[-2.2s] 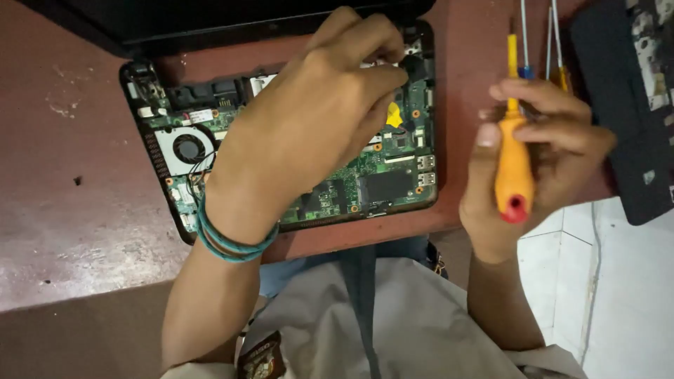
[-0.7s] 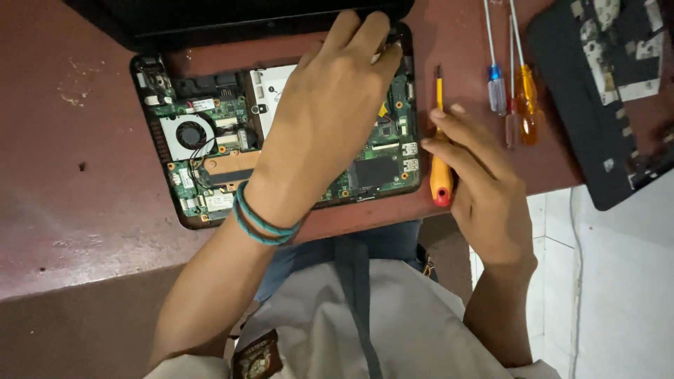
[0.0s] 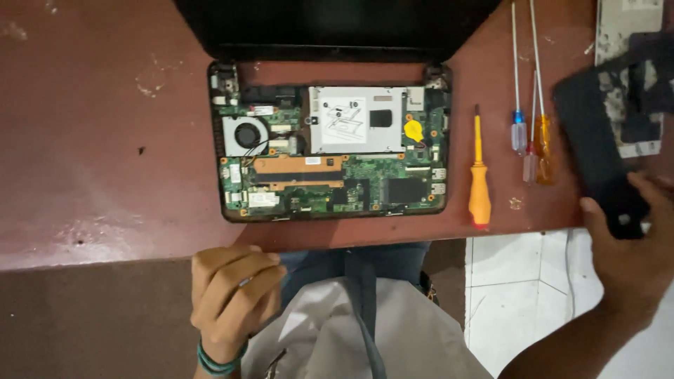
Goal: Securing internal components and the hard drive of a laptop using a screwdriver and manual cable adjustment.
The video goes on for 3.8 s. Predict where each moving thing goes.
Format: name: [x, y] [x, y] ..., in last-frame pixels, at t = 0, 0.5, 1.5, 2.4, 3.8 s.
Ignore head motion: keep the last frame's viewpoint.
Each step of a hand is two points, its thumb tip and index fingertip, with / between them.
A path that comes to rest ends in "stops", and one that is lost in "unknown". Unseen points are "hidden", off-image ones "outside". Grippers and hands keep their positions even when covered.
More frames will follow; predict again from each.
black laptop palm-rest cover: [616, 142] [657, 172] [340, 147] [342, 139] [345, 143]
left hand: [277, 267]/[285, 268] [292, 252]/[301, 254] [273, 213]/[216, 172] [292, 222]/[234, 184] [280, 75]/[229, 60]
right hand: [590, 198]/[634, 178] [629, 245]/outside [361, 215]/[357, 181] [370, 220]/[357, 184] [427, 126]/[442, 71]

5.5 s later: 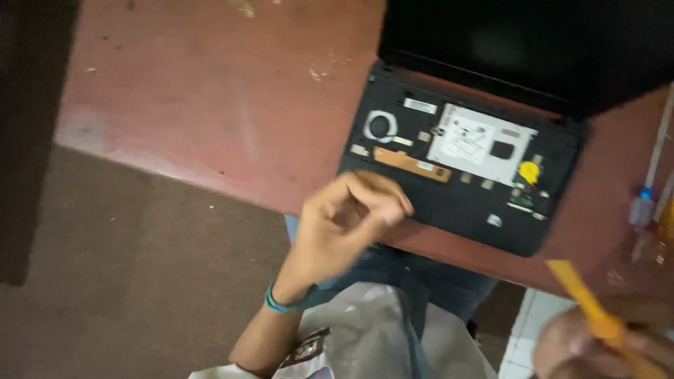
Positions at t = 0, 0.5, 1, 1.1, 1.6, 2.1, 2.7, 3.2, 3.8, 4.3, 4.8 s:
yellow screwdriver with red cap: hidden [607, 377] [607, 378] outside [624, 365] outside outside [673, 150] [642, 144] [640, 133] [632, 136]
tiny black screw: hidden [467, 293] [485, 287] [487, 284] [495, 274] [530, 208] [565, 143] [557, 140] hidden hidden hidden
left hand: [391, 208]/[383, 208] [467, 287]/[457, 279] [474, 292]/[479, 290] [476, 287]/[477, 290] [489, 286]/[483, 265] [506, 221]/[513, 179] [559, 183]/[535, 125] [559, 182]/[533, 124] [558, 183]/[534, 125] [556, 187]/[531, 128] [553, 186]/[532, 129]

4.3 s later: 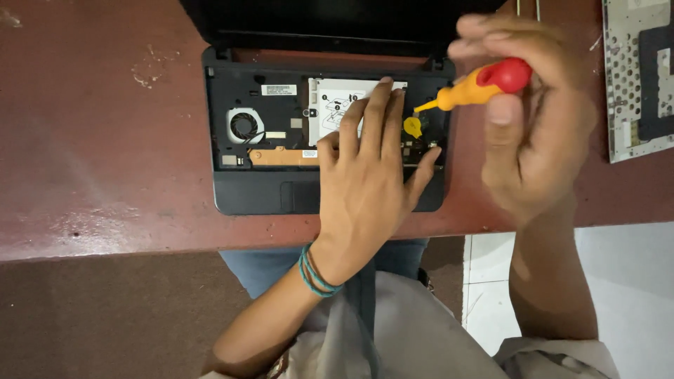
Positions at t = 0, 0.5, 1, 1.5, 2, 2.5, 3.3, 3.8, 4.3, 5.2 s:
yellow screwdriver with red cap: [474, 88] [468, 92] [494, 86] [489, 76] [491, 73] [491, 76] [478, 99] [490, 107] [520, 185] [593, 298]
left hand: [437, 147]/[397, 92] [434, 148]/[398, 94] [489, 102]/[471, 74] [477, 98]/[486, 62] [461, 96]/[494, 43] [453, 99]/[495, 51] [445, 105]/[462, 95] [225, 74]/[240, 38] outside [422, 276]/[400, 257]
right hand: [501, 98]/[488, 45] [502, 93]/[516, 54] [475, 91]/[530, 59] [477, 95]/[516, 43] [490, 76]/[538, 29] [471, 74]/[509, 40] [430, 110]/[512, 33] [469, 106]/[492, 89] [547, 199]/[536, 175] [544, 304]/[582, 275]

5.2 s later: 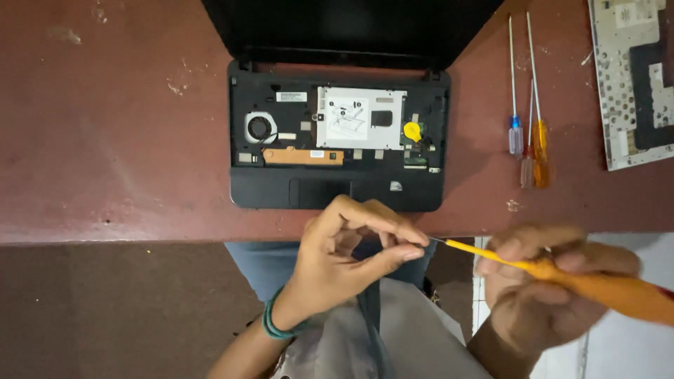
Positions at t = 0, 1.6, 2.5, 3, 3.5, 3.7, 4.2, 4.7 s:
yellow screwdriver with red cap: [569, 277] [580, 156] [512, 127] [505, 126] [482, 105] [493, 101] [481, 108] [490, 114]
tiny black screw: [428, 237] [456, 151] [433, 123] [434, 126] hidden hidden hidden hidden
left hand: [410, 254]/[389, 234] [413, 187]/[403, 159] [420, 177]/[423, 145] [421, 178]/[424, 146] [451, 132]/[456, 112] [453, 128]/[456, 125] [442, 126]/[453, 121] [448, 130]/[466, 118]
right hand: [525, 284]/[559, 257] [573, 159]/[547, 151] [475, 125]/[495, 113] [456, 126]/[481, 116] [444, 131]/[496, 70] [540, 87]/[515, 60] [507, 91]/[515, 79] [483, 113]/[526, 90]

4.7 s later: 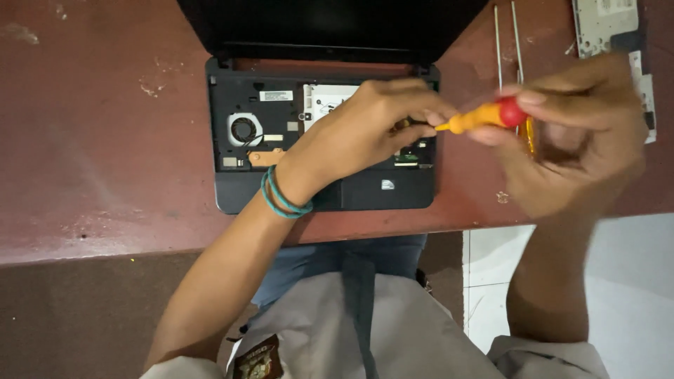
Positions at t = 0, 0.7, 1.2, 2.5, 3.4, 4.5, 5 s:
yellow screwdriver with red cap: [479, 118] [491, 110] [485, 124] [493, 111] [497, 111] [502, 157] [500, 150]
left hand: [436, 133]/[454, 120] [451, 132]/[485, 89] [453, 137]/[480, 107] [453, 134]/[481, 99] [420, 139]/[428, 58] outside outside
right hand: [472, 116]/[515, 94] [498, 106]/[515, 109] [457, 120]/[496, 104] [447, 116]/[506, 88] [477, 110]/[504, 116] [502, 158]/[503, 148] [505, 139]/[499, 148]

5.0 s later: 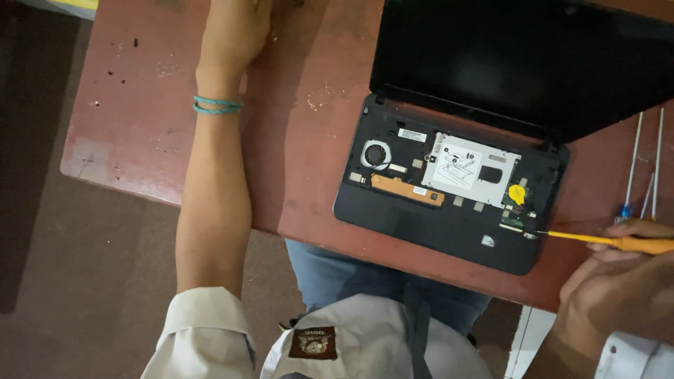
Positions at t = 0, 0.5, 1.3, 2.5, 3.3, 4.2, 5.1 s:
yellow screwdriver with red cap: [621, 243] [662, 254] outside outside [617, 230] [582, 226] [596, 213]
tiny black screw: hidden hidden [528, 314] [513, 302] [517, 209] hidden hidden
left hand: [252, 8]/[247, 8] [275, 18]/[246, 47] [514, 314]/[510, 290] [508, 307]/[516, 293] [505, 264]/[499, 221] [490, 256]/[500, 222] [502, 269]/[506, 232]
right hand: [631, 234]/[621, 240] outside outside outside/[622, 356] [590, 224]/[592, 209] [524, 200]/[606, 200] [621, 223]/[646, 207]

